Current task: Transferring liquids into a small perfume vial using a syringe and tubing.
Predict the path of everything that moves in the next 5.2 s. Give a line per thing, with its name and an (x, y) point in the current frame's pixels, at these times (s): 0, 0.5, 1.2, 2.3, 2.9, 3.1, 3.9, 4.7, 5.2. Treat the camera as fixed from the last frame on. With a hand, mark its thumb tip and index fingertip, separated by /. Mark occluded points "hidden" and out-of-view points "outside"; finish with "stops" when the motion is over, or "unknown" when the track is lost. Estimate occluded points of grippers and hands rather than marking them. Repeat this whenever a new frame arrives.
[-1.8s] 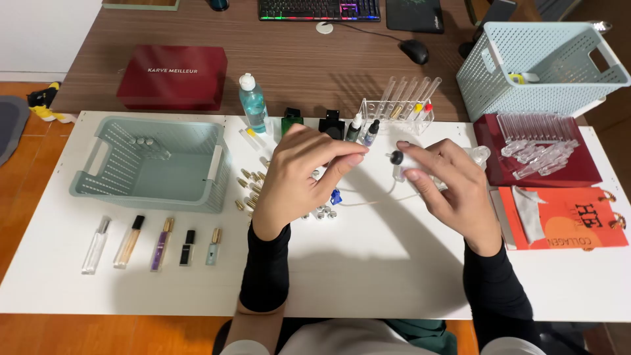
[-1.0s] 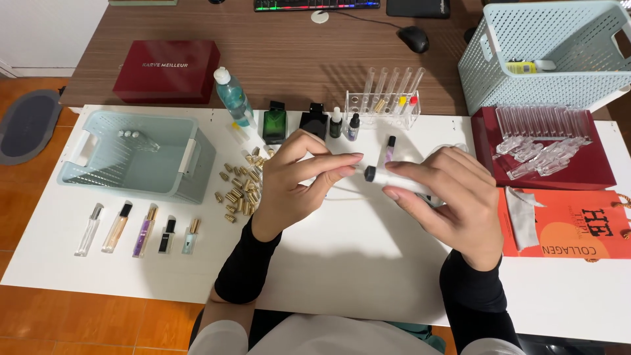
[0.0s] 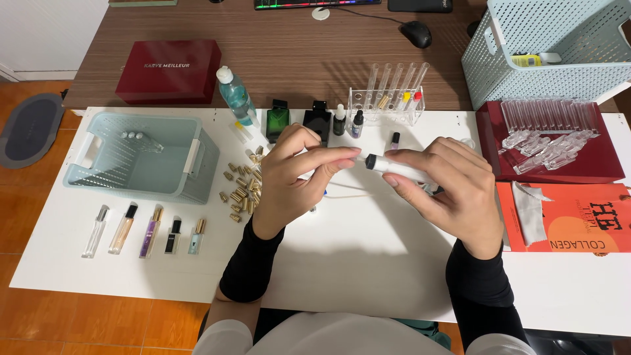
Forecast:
plastic syringe with white plunger: (400, 170) (399, 171) (395, 178) (410, 177) (481, 159) (490, 155) (496, 156) (473, 163) (374, 173)
clear tubing with blue clamp: (325, 192) (326, 193) (338, 188) (344, 184) (349, 156) (350, 155) (346, 157) (352, 150) (304, 170)
left hand: (351, 161)/(355, 147) (351, 163)/(354, 147) (340, 159)/(350, 154) (355, 168)/(356, 156) (347, 148)/(351, 166) (350, 153)/(353, 165) (347, 166)/(355, 121) (343, 170)/(340, 139) (356, 168)/(384, 161)
right hand: (386, 176)/(396, 156) (387, 178)/(398, 157) (383, 187)/(391, 169) (393, 184)/(407, 164) (467, 153)/(483, 148) (473, 148)/(494, 137) (484, 147)/(495, 145) (458, 157)/(474, 147) (374, 183)/(390, 154)

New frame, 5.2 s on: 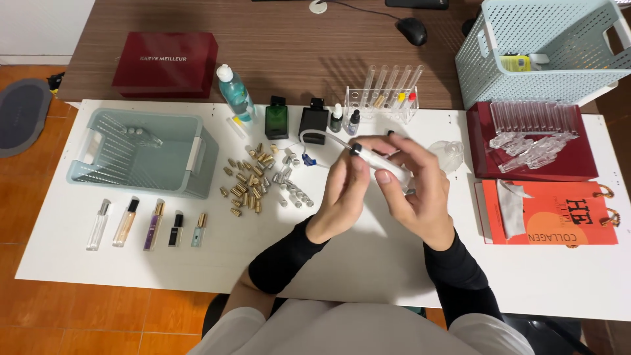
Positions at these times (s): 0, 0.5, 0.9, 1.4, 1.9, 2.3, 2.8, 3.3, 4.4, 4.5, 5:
plastic syringe with white plunger: (379, 163) (354, 157) (341, 162) (335, 171) (332, 173) (347, 177) (347, 168) (362, 157) (491, 168) (491, 163) (483, 162)
clear tubing with blue clamp: (308, 159) (306, 142) (305, 145) (296, 139) (292, 118) (302, 120) (305, 110) (302, 124) (366, 233) (361, 232) (354, 235)
left hand: (362, 157)/(388, 150) (323, 148)/(360, 138) (311, 143)/(343, 155) (302, 135)/(327, 153) (292, 134)/(319, 151) (302, 135)/(330, 149) (304, 126)/(334, 141) (314, 124)/(352, 122) (393, 171)/(389, 158) (391, 168)/(394, 157) (395, 177)/(393, 170)
right hand: (378, 172)/(395, 144) (373, 180)/(378, 176) (357, 190)/(363, 188) (351, 205)/(360, 204) (359, 215)/(368, 210) (373, 217)/(381, 215) (375, 212)/(383, 210) (384, 209)/(402, 198) (504, 181)/(501, 169) (488, 172)/(497, 166) (577, 163)/(487, 184)

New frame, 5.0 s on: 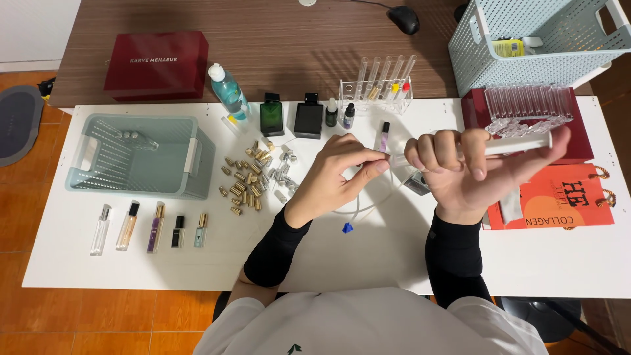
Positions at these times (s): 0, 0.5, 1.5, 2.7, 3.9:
plastic syringe with white plunger: (475, 149) (457, 140) (454, 145) (400, 161) (397, 177)
clear tubing with blue clamp: (347, 228) (349, 230) (351, 235) (352, 199) (354, 145)
left hand: (386, 169)/(384, 161) (387, 165)/(385, 160) (382, 167)/(388, 174) (324, 128)/(335, 134) (344, 137)/(348, 108)
right hand: (569, 147)/(478, 171) (534, 118)/(476, 161) (521, 120)/(473, 165) (366, 183)/(382, 140) (381, 173)/(370, 148)

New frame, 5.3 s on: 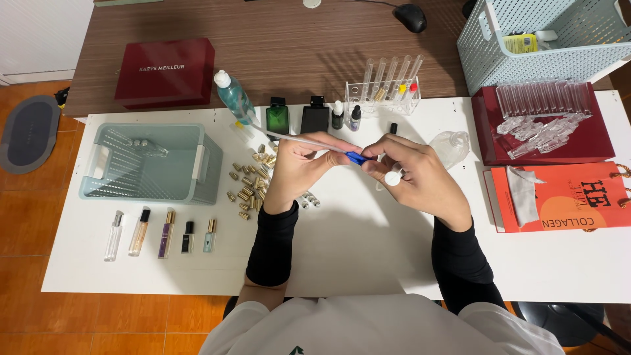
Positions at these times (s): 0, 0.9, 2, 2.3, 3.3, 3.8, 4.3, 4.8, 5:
plastic syringe with white plunger: (392, 174) (421, 153) (550, 109) (541, 89) (517, 94) outside (625, 99) (614, 84) (611, 84)
clear tubing with blue clamp: (357, 158) (373, 177) (337, 198) (341, 193) (352, 174) stops
left hand: (345, 154)/(351, 147) (362, 178)/(362, 164) (336, 191)/(347, 193) (340, 185)/(345, 191) (346, 162)/(349, 150) (332, 160)/(335, 148) (335, 159)/(339, 147) (339, 163)/(342, 151) (342, 167)/(347, 154)
right hand: (368, 171)/(366, 158) (399, 160)/(405, 148) (573, 113)/(525, 121) (623, 103)/(539, 121) (566, 70)/(524, 106) outside/(624, 118) (596, 86)/(607, 85) (589, 103)/(595, 108) (602, 92)/(605, 101)

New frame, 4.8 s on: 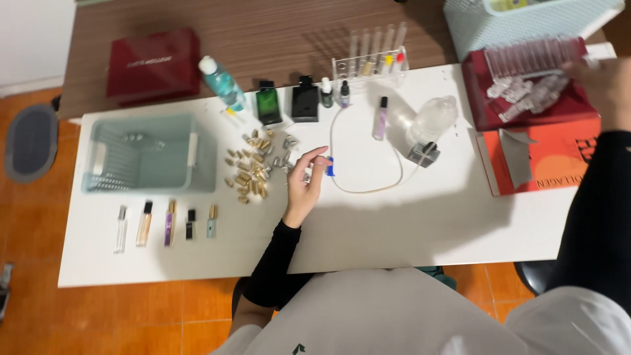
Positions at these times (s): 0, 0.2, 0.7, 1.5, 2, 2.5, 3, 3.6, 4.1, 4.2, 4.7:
plastic syringe with white plunger: (596, 52) (594, 52) (457, 122) (370, 143) (466, 80) (445, 85) (416, 84) (403, 95) (394, 98) (393, 99) (375, 109)
small clear glass vial: hidden hidden (400, 124) (339, 125) (326, 112) (341, 113) (348, 118) (349, 121) (352, 123) (348, 123) (333, 132)
left hand: (321, 161)/(323, 149) (320, 166)/(324, 152) (354, 165)/(348, 126) (354, 153)/(350, 115) (350, 136)/(343, 110) (362, 141)/(353, 117) (366, 149)/(358, 122) (368, 150)/(363, 124) (368, 150)/(361, 125) stops
right hand: (572, 74)/(580, 78) (585, 61)/(590, 70) (442, 118)/(446, 102) (367, 151)/(359, 125) (451, 82)/(455, 76) (510, 48)/(463, 102) (460, 37)/(440, 98) (434, 48)/(440, 95) (419, 62)/(412, 55) (417, 65)/(419, 71) (378, 112)/(381, 83)

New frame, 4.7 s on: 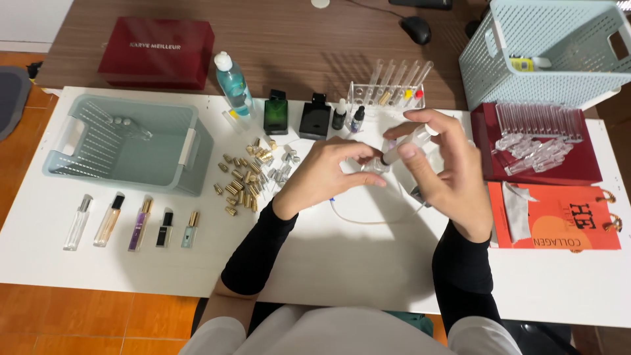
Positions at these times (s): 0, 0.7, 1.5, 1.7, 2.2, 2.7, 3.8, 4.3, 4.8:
plastic syringe with white plunger: (406, 145) (558, 123) (540, 127) (518, 135) (450, 140) (413, 145) (394, 159) (440, 162) (533, 149)
clear tubing with blue clamp: (332, 199) (332, 199) (323, 182) (323, 182) (318, 194) (329, 191) (343, 186) (342, 157) (361, 159)
small clear glass vial: (373, 166) (370, 169) (360, 181) stops
left hand: (383, 184)/(378, 158) (363, 190)/(364, 173) (333, 157)/(344, 128) (343, 146)/(338, 143) (336, 139)/(347, 135) (348, 139)/(344, 132) (330, 135)/(341, 140) (350, 154)/(350, 136) (366, 149)/(370, 164)
right hand: (408, 149)/(418, 119) (529, 103)/(560, 98) (508, 127)/(543, 129) (500, 133)/(540, 134) (454, 142)/(469, 129) (400, 155)/(410, 133) (381, 163)/(384, 142) (434, 162)/(438, 143) (535, 157)/(529, 142)

